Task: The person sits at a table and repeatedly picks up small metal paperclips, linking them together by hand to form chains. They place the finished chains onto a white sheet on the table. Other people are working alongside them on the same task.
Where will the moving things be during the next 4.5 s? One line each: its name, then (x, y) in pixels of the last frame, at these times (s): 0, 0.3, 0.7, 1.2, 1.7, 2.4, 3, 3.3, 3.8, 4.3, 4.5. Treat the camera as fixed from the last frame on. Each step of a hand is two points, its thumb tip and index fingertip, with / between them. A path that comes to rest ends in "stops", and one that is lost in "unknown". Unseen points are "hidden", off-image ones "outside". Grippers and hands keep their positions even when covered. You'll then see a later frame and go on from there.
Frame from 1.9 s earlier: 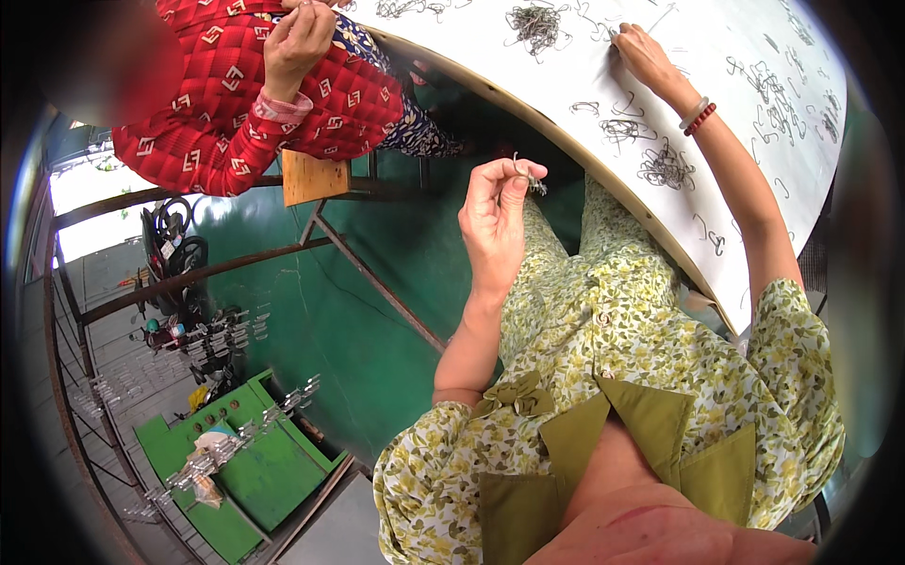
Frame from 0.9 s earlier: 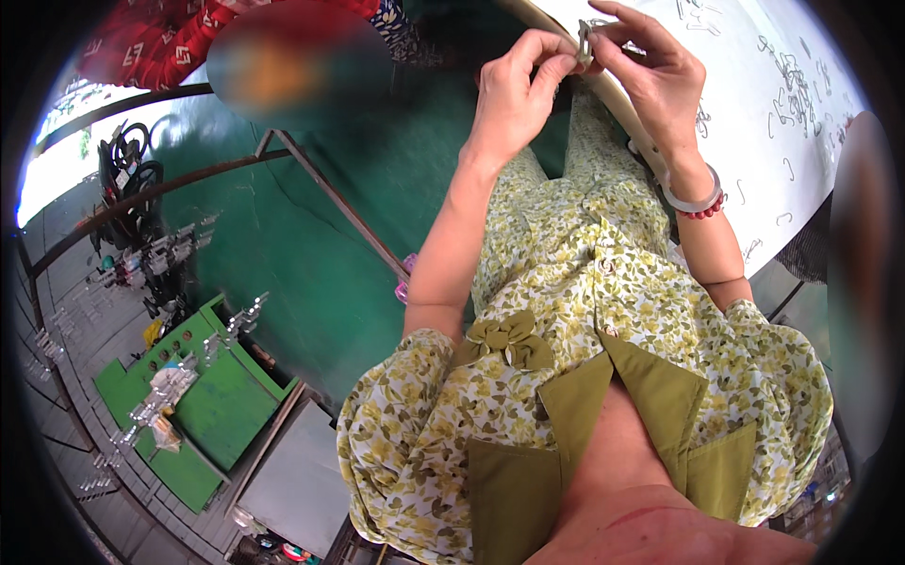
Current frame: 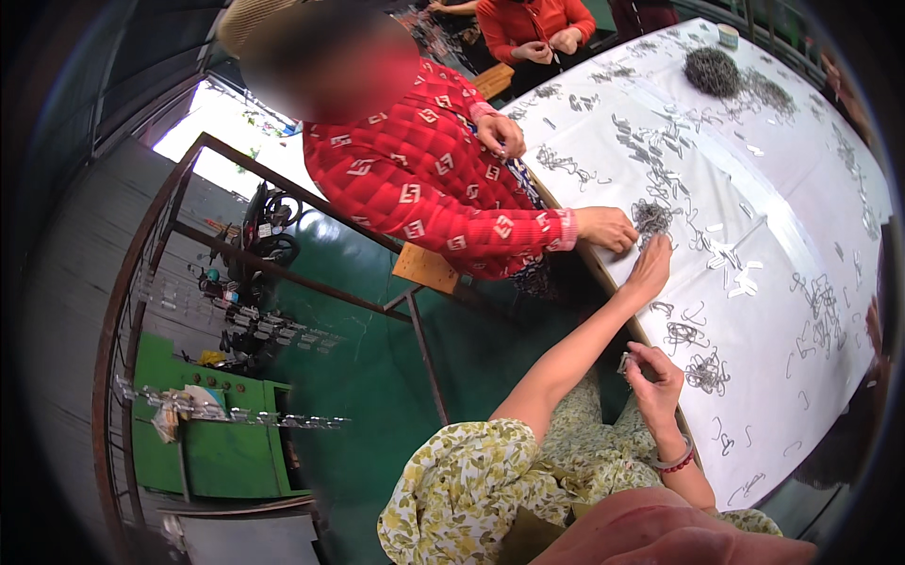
chain of metal clips and hooks: (624, 363) (630, 362) (626, 342) (429, 461) (264, 447) hidden hidden hidden hidden hidden hidden
left hand: (664, 255)/(664, 250) (639, 293)/(640, 291) (615, 329)/(613, 323) (364, 377)/(369, 370) (178, 409)/(176, 400) (126, 399)/(128, 398) (134, 349)/(136, 353) (125, 371)/(128, 371) (607, 269)/(600, 270) (630, 241)/(627, 240) (619, 217)/(619, 219)
right hand: (632, 362)/(631, 348) (649, 342)/(648, 327) (634, 330)/(632, 314) (614, 294)/(604, 273) (656, 246)/(639, 234) (708, 207)/(693, 199) (381, 314)/(370, 314) (546, 268)/(534, 262) (743, 271)/(743, 263) (760, 293)/(762, 292) (724, 353)/(725, 342)

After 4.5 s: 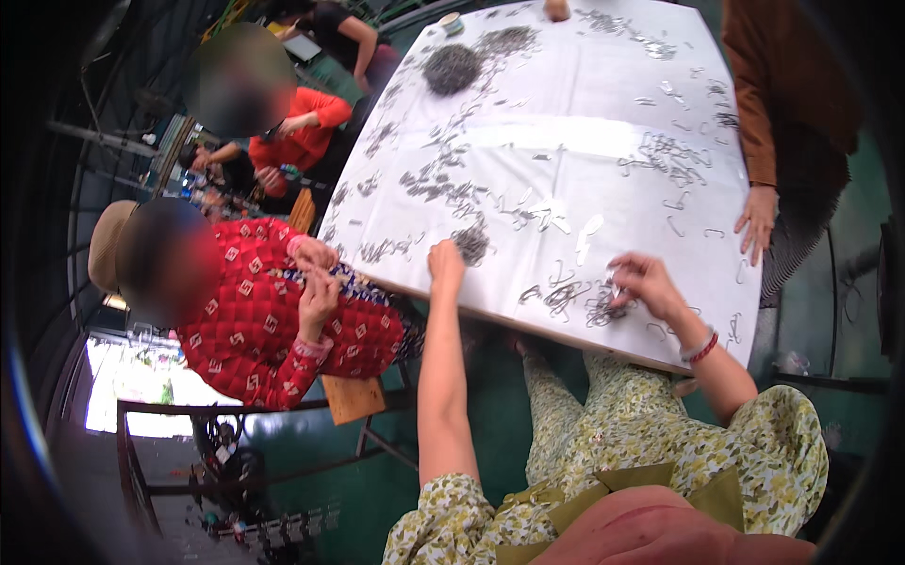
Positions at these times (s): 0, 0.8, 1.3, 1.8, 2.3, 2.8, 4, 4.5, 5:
chain of metal clips and hooks: hidden (567, 305) (548, 326) (519, 339) (545, 340) (512, 341) (518, 373) (508, 356) (489, 364)
left hand: (447, 255)/(449, 255) (532, 293)/(535, 291) (539, 318)/(543, 314) (516, 330)/(514, 329) (528, 339)/(529, 338) (516, 350)/(514, 343) (457, 265)/(453, 259) (503, 360)/(502, 355) (484, 362)/(484, 359)
right hand: (615, 277)/(610, 268) (574, 308)/(569, 296) (564, 327)/(550, 316) (575, 240)/(574, 237) (546, 286)/(537, 277) (520, 340)/(510, 326) (526, 372)/(518, 362) (519, 355)/(509, 344) (480, 270)/(477, 264)

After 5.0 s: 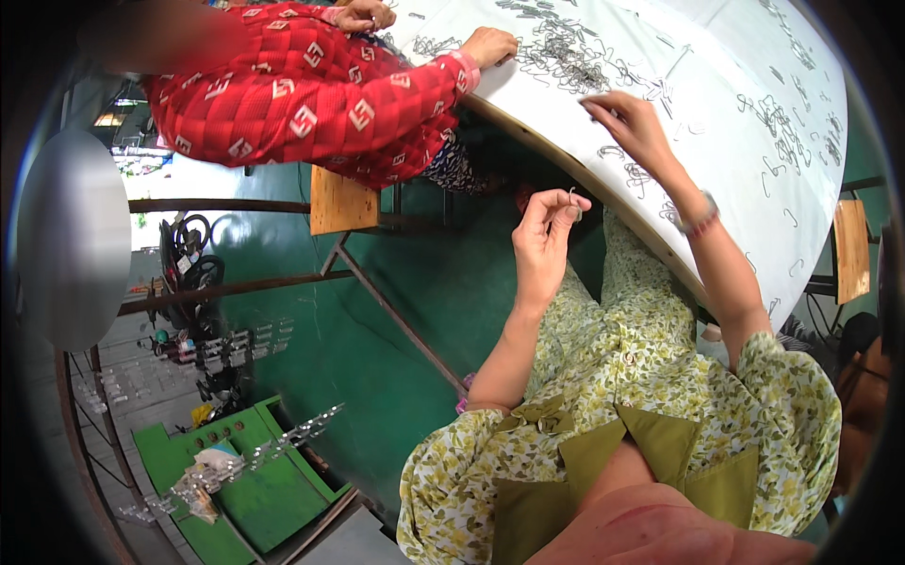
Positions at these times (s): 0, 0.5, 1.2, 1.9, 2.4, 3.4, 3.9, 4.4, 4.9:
chain of metal clips and hooks: (577, 210) (560, 233) (599, 232) (592, 240) (602, 246) (607, 234) (611, 238) (620, 223) (598, 248)
left hand: (573, 206)/(571, 202) (549, 229)/(548, 223) (577, 222)/(577, 216) (574, 228)/(575, 224) (582, 234)/(583, 228) (567, 132)/(566, 128) (550, 103)/(550, 96) (616, 203)/(614, 198) (600, 224)/(600, 218)
right hand: (589, 110)/(584, 104) (548, 93)/(546, 86) (749, 189)/(749, 190) (693, 124)/(693, 124) (690, 123)/(685, 115) (617, 235)/(610, 219) (617, 238)/(613, 224) (627, 220)/(623, 209) (630, 216)/(625, 187)

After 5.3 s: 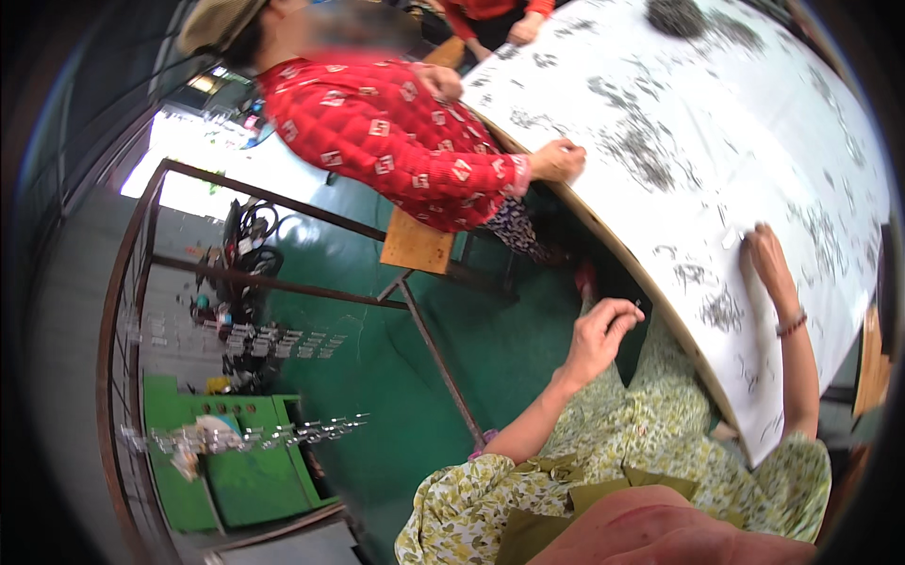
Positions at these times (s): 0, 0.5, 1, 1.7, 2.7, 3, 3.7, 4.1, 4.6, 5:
chain of metal clips and hooks: (636, 307) (658, 315) (630, 329) (635, 304) (665, 286) (689, 251) (696, 258) (708, 261) (709, 259) (699, 267)
left hand: (631, 315)/(633, 311) (645, 320)/(645, 315) (621, 326)/(619, 322) (630, 323)/(625, 316) (633, 160)/(631, 160) (674, 203)/(673, 197) (683, 250)/(685, 242) (690, 254)/(692, 246) (693, 269)/(693, 259) (668, 234)/(666, 223)
right hand: (757, 241)/(748, 227) (666, 307)/(665, 273) (643, 325)/(640, 308) (645, 305)/(642, 289) (672, 289)/(667, 273) (695, 255)/(690, 240) (759, 209)/(750, 190) (773, 210)/(762, 184) (723, 252)/(717, 215) (707, 273)/(701, 257)

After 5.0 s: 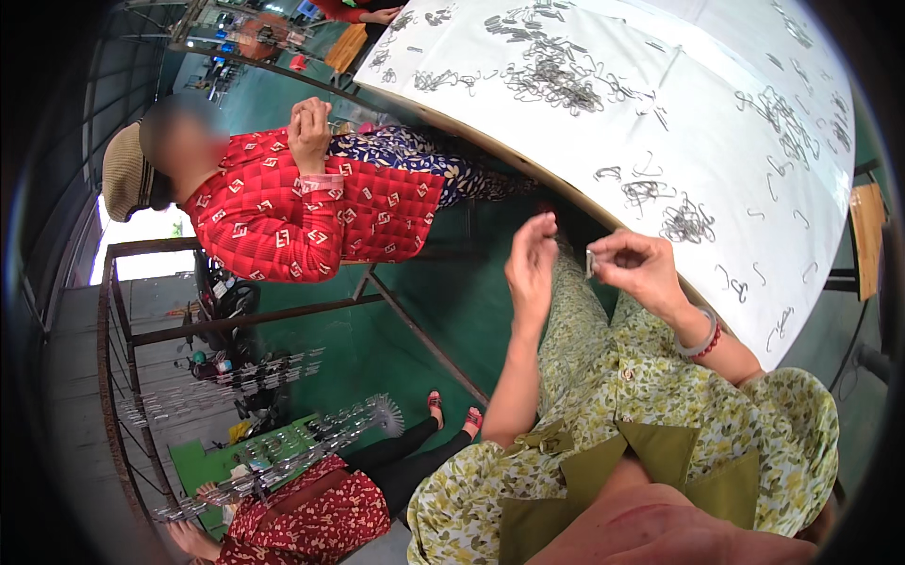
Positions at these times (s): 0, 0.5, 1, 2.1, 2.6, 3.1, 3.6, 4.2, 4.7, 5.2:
chain of metal clips and hooks: (590, 263) (588, 277) (593, 244) hidden hidden (584, 283) (584, 280) (570, 302) (569, 273) (560, 264)
left hand: (556, 230)/(554, 217) (530, 113)/(526, 112) (585, 254)/(582, 251) (569, 257)/(568, 256) (574, 258)/(569, 256) (547, 148)/(546, 149) (545, 75)/(537, 72) (519, 99)/(515, 96) (565, 277)/(559, 266) (549, 264)/(549, 259)
right hand: (600, 267)/(592, 251) (591, 279)/(582, 268) (599, 252)/(594, 235) (624, 164)/(617, 151) (597, 240)/(593, 221) (591, 284)/(585, 271) (592, 283)/(585, 271) (587, 273)/(582, 260) (583, 241)/(582, 224) (570, 262)/(562, 252)

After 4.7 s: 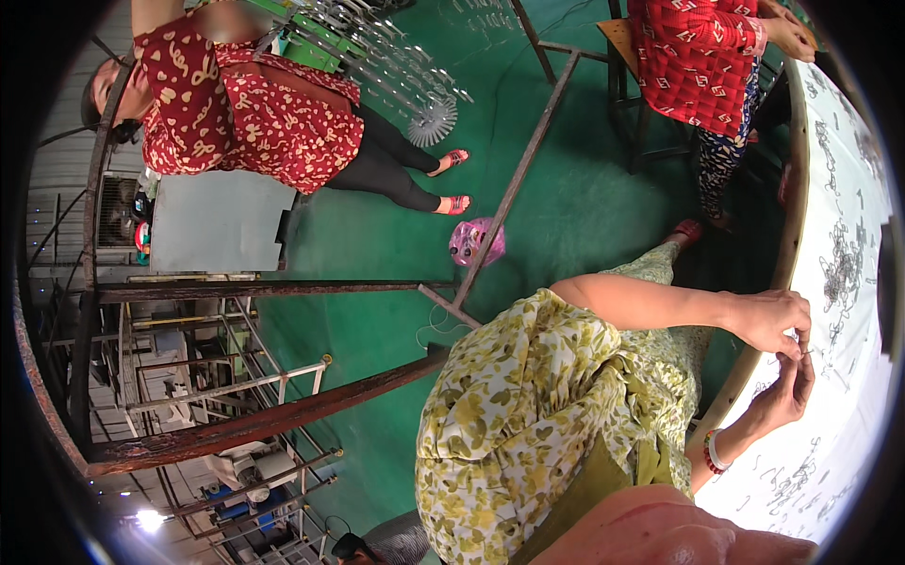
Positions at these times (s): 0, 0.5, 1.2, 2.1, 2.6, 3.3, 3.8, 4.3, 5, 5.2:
chain of metal clips and hooks: (775, 349) (783, 340) hidden (771, 355) (756, 347) (754, 339) (750, 338) (758, 338) (766, 322) (779, 317)
left hand: (793, 360)/(796, 350) (785, 331)/(787, 329) (780, 337)/(779, 329) (763, 353)/(768, 349) (800, 274)/(800, 271) (823, 253)/(822, 253) (792, 264)/(788, 258) (808, 261)/(806, 259) (791, 321)/(794, 314) (792, 312)/(794, 303)
right hand: (795, 356)/(801, 351) (781, 348)/(789, 339) (819, 366)/(828, 356) (778, 366)/(792, 355) (756, 358)/(767, 348) (756, 350)/(767, 340) (765, 346)/(771, 334) (765, 348)/(772, 337) (782, 331)/(790, 321) (788, 325)/(795, 317)

